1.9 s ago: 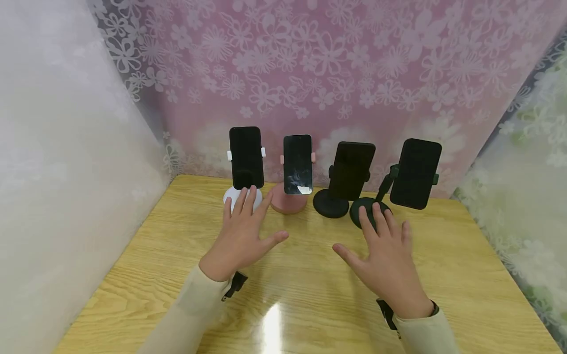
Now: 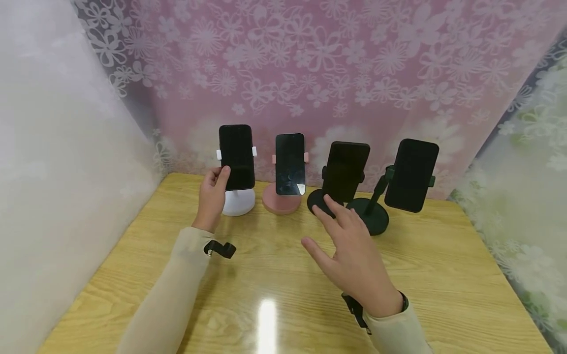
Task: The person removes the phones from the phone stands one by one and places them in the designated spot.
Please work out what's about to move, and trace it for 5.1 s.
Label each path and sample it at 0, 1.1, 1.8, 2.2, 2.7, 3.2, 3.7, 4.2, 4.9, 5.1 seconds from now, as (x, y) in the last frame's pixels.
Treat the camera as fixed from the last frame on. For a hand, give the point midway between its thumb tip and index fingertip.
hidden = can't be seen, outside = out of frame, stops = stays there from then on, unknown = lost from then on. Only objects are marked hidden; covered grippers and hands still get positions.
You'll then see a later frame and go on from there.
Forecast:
black smartphone: (237, 157) (236, 161) (224, 168) (220, 169) (228, 180) (278, 218) (303, 241) (309, 250) stops
white phone stand: (237, 198) (242, 200) (236, 206) (234, 208) (245, 219) (296, 254) (307, 282) (319, 280) stops
left hand: (234, 167) (244, 171) (232, 177) (228, 176) (236, 189) (282, 224) (307, 243) (311, 254) (300, 230) (299, 233)

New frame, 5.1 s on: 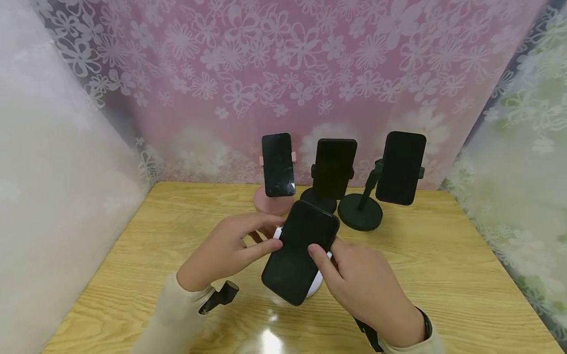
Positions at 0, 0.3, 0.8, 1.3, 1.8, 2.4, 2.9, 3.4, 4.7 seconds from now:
black smartphone: (299, 252) (301, 252) (301, 253) (302, 254) (308, 241) (309, 241) (310, 238) stops
white phone stand: (315, 281) (316, 282) (317, 281) (272, 261) (275, 266) (276, 266) (277, 265) stops
right hand: (323, 258) (325, 258) (329, 259) (332, 256) (323, 232) (334, 237) stops

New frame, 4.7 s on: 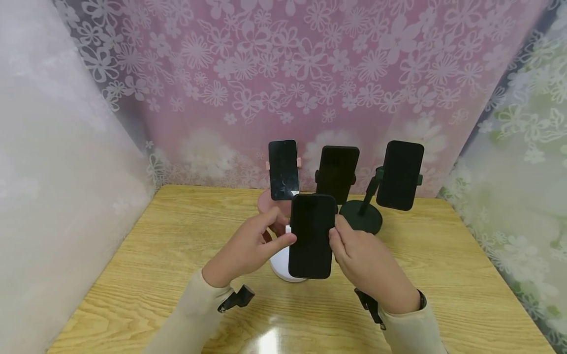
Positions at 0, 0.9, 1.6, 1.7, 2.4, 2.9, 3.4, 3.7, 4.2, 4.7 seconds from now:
black smartphone: (312, 236) (313, 231) (312, 233) (311, 233) (302, 232) (303, 243) (309, 255) (310, 254) (310, 255) (309, 259)
right hand: (336, 235) (335, 224) (339, 215) (343, 220) (316, 216) (300, 205) (301, 204) (302, 206) (301, 203) (299, 202)

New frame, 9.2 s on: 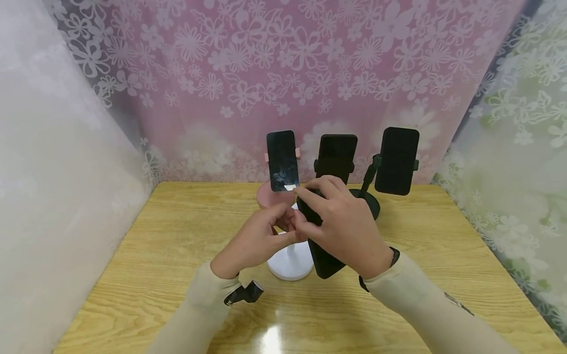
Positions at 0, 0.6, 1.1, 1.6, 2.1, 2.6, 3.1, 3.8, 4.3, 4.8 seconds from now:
black smartphone: (322, 249) (324, 249) (325, 244) (376, 262) (387, 276) (385, 281) stops
right hand: (302, 203) (303, 207) (313, 218) (365, 240) (376, 247) (374, 245) (373, 243) (370, 247) (367, 254) (367, 253)

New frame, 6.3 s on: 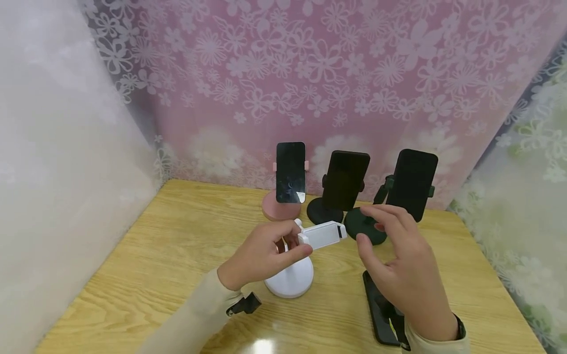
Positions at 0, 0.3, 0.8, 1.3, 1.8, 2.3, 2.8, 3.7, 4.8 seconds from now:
white phone stand: (291, 269) (294, 274) (296, 276) (293, 281) (237, 271) (217, 213) (231, 192) stops
left hand: (312, 248) (314, 250) (317, 246) (296, 239) (235, 217) (216, 172) (216, 160) (218, 171) (281, 183)
right hand: (364, 223) (369, 226) (363, 229) (361, 231) (368, 226) (359, 229) (349, 231) (343, 238) (349, 237)

